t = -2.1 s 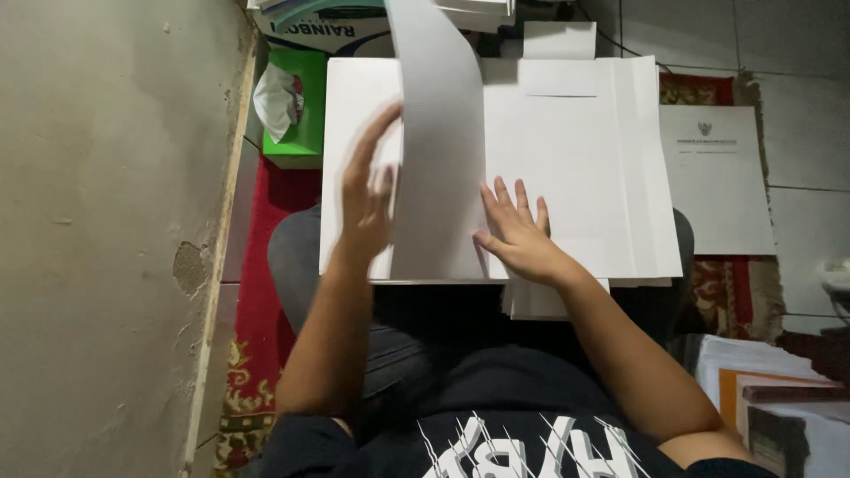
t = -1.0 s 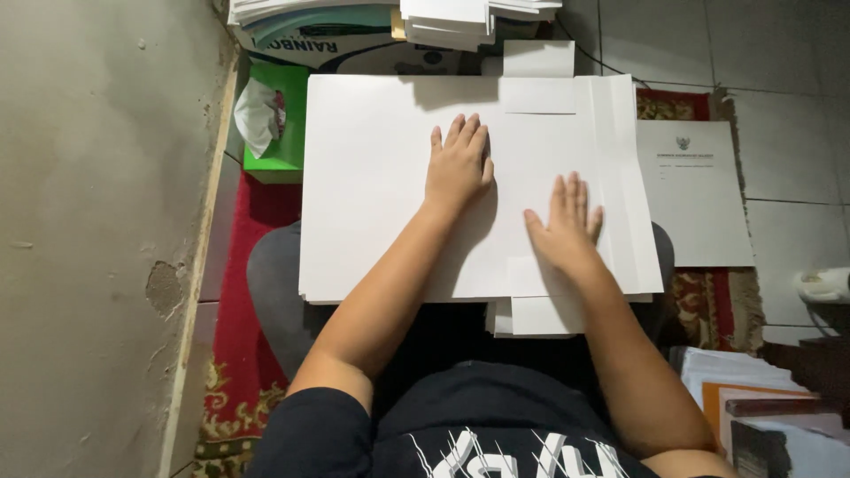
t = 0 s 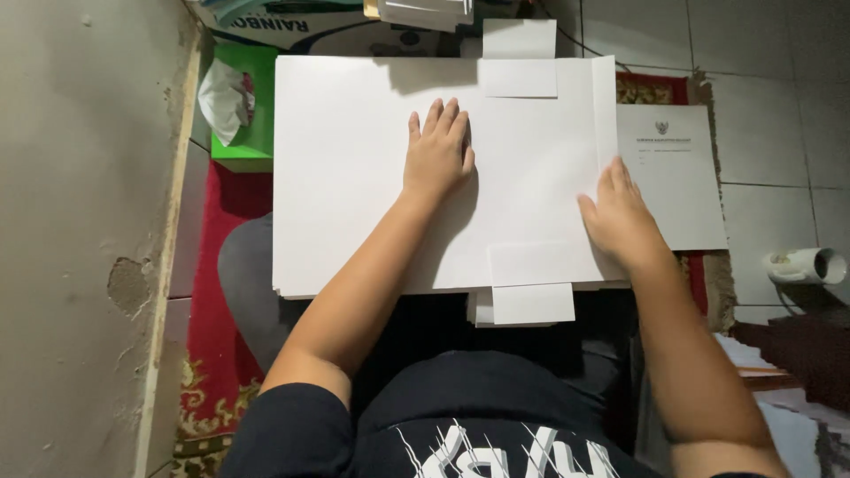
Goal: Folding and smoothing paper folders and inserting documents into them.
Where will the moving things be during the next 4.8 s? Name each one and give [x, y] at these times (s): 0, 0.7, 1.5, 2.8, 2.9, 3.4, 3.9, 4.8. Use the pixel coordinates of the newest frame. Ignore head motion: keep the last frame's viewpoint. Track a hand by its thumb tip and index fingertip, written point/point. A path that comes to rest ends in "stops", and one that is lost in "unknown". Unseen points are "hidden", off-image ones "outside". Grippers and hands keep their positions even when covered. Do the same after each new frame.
left hand: [468, 149]/[465, 114] [470, 143]/[463, 106] [480, 150]/[464, 107] [465, 145]/[455, 109] [462, 101]/[448, 95] [475, 135]/[460, 95] [476, 170]/[474, 131] [478, 172]/[473, 136]
right hand: [582, 201]/[607, 173] [569, 142]/[578, 106] [559, 88]/[576, 56] [565, 165]/[584, 129] [567, 162]/[585, 126] [562, 164]/[585, 127] [560, 248]/[570, 179] [531, 316]/[533, 247]

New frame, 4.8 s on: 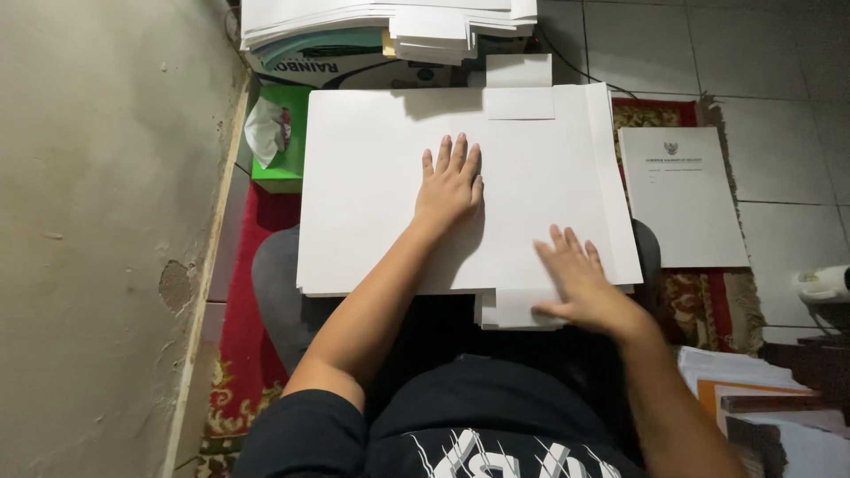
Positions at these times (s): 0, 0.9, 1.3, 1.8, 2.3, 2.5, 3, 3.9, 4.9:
left hand: [481, 180]/[477, 149] [483, 179]/[480, 148] [482, 180]/[481, 148] [479, 177]/[479, 146] [530, 180]/[532, 143] [543, 168]/[539, 127] [501, 128]/[482, 102] [500, 118]/[486, 84] [494, 116]/[480, 93]
right hand: [534, 314]/[534, 248] [527, 309]/[503, 235] [539, 306]/[519, 237] [535, 312]/[518, 232] [544, 313]/[529, 234] [541, 319]/[526, 237] [533, 315]/[522, 226] [516, 310]/[516, 227] [563, 86]/[561, 90]

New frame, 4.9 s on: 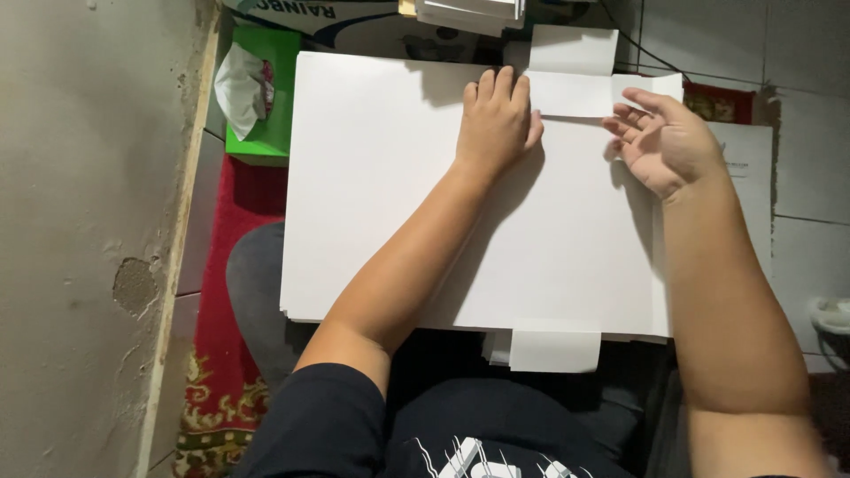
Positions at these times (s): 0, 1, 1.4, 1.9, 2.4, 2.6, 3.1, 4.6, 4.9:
left hand: [534, 115]/[521, 84] [540, 121]/[535, 72] [536, 98]/[536, 74] [531, 106]/[533, 73] [536, 102]/[538, 73] [539, 105]/[543, 67] [582, 108]/[592, 74] [435, 191]/[432, 142] [457, 202]/[456, 157]
right hand: [635, 96]/[629, 97] [565, 102]/[563, 73] [562, 83]/[566, 83] [603, 108]/[626, 71] [616, 232]/[640, 189] [613, 237]/[638, 191] [608, 235]/[633, 190] [430, 111]/[460, 96] [466, 202]/[477, 155]

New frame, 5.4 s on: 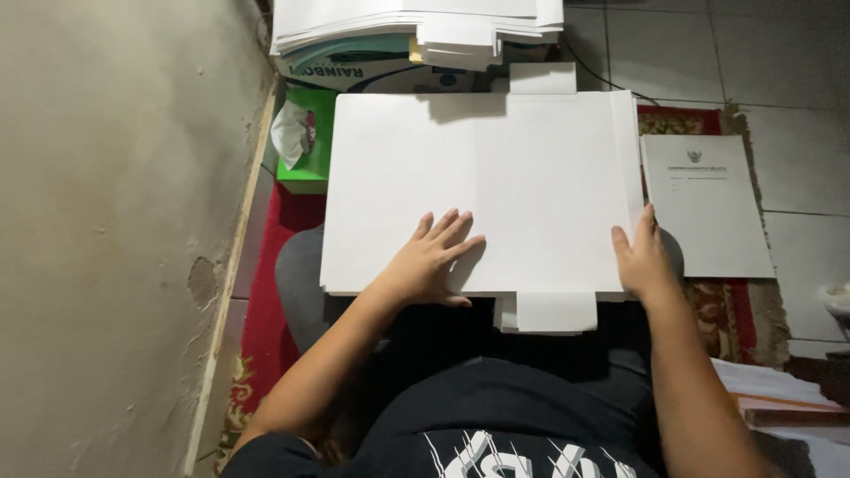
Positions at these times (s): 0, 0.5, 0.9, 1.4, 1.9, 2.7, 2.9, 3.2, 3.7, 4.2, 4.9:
left hand: [460, 311]/[482, 238] [518, 413]/[498, 384] [522, 324]/[526, 319] [617, 185]/[628, 150] [613, 184]/[624, 152] [626, 184]/[631, 157] stops
right hand: [613, 231]/[648, 207] [610, 228]/[647, 203] [611, 226]/[647, 202] [614, 241]/[644, 208] [683, 203]/[683, 202] [648, 228]/[671, 223] [648, 226]/[670, 220] [648, 229]/[672, 220] [657, 227]/[675, 221] [656, 227]/[676, 219] [678, 234]/[675, 221]

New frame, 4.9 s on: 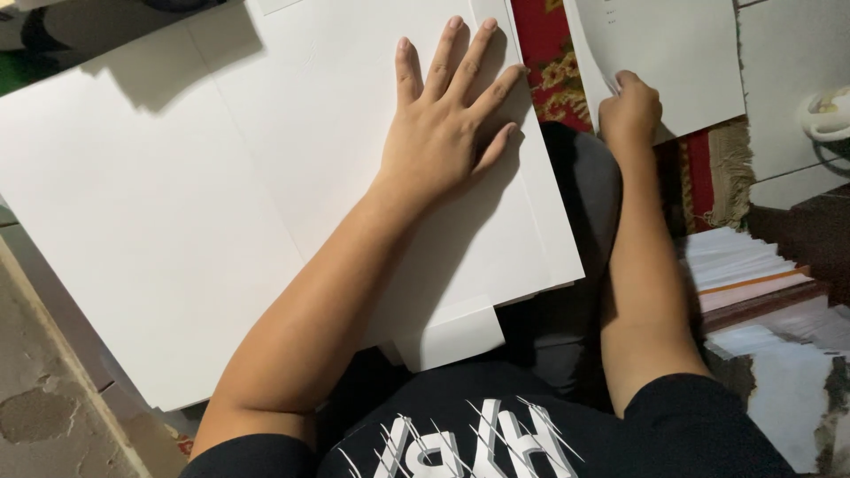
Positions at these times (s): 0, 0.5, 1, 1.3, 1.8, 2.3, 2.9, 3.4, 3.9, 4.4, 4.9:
white paper folder with printed emblem: [653, 35] [655, 15] [344, 153] [395, 165] [398, 145] [378, 179] [376, 185] [371, 193] [355, 209] [344, 208] [216, 301]
left hand: [516, 126]/[519, 64] [496, 123]/[519, 66] [476, 290]/[508, 259] [319, 317]/[354, 260] [284, 203]/[245, 146] [296, 238]/[243, 157] [302, 238]/[258, 158] [304, 241]/[262, 156] [305, 241]/[259, 159] [308, 238]/[262, 156] outside/[35, 287]
right hand: [623, 98]/[619, 75] [668, 93]/[650, 95] [446, 412]/[462, 329] [555, 268]/[614, 181] [514, 224]/[528, 152] [512, 233]/[525, 160] [503, 251]/[518, 179] [477, 275]/[518, 186] [449, 311]/[454, 205] [330, 387]/[336, 260] [294, 345]/[285, 256]

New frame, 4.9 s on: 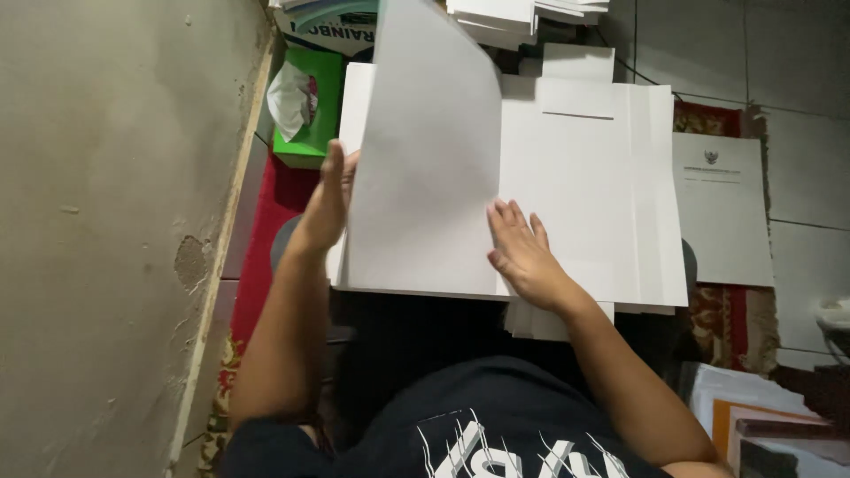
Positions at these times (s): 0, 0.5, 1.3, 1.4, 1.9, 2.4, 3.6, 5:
left hand: [332, 137]/[400, 140] [498, 179]/[488, 144] [534, 172]/[539, 137] [532, 166]/[532, 134] [532, 170]/[531, 133] [530, 164]/[528, 128] [531, 162]/[523, 119] [531, 156]/[516, 111]
right hand: [486, 256]/[489, 209] [481, 264]/[481, 222] [625, 253]/[640, 215] [637, 263]/[643, 220] [651, 229]/[656, 199] [623, 112]/[637, 86] [627, 113]/[639, 84] [626, 170]/[637, 135]

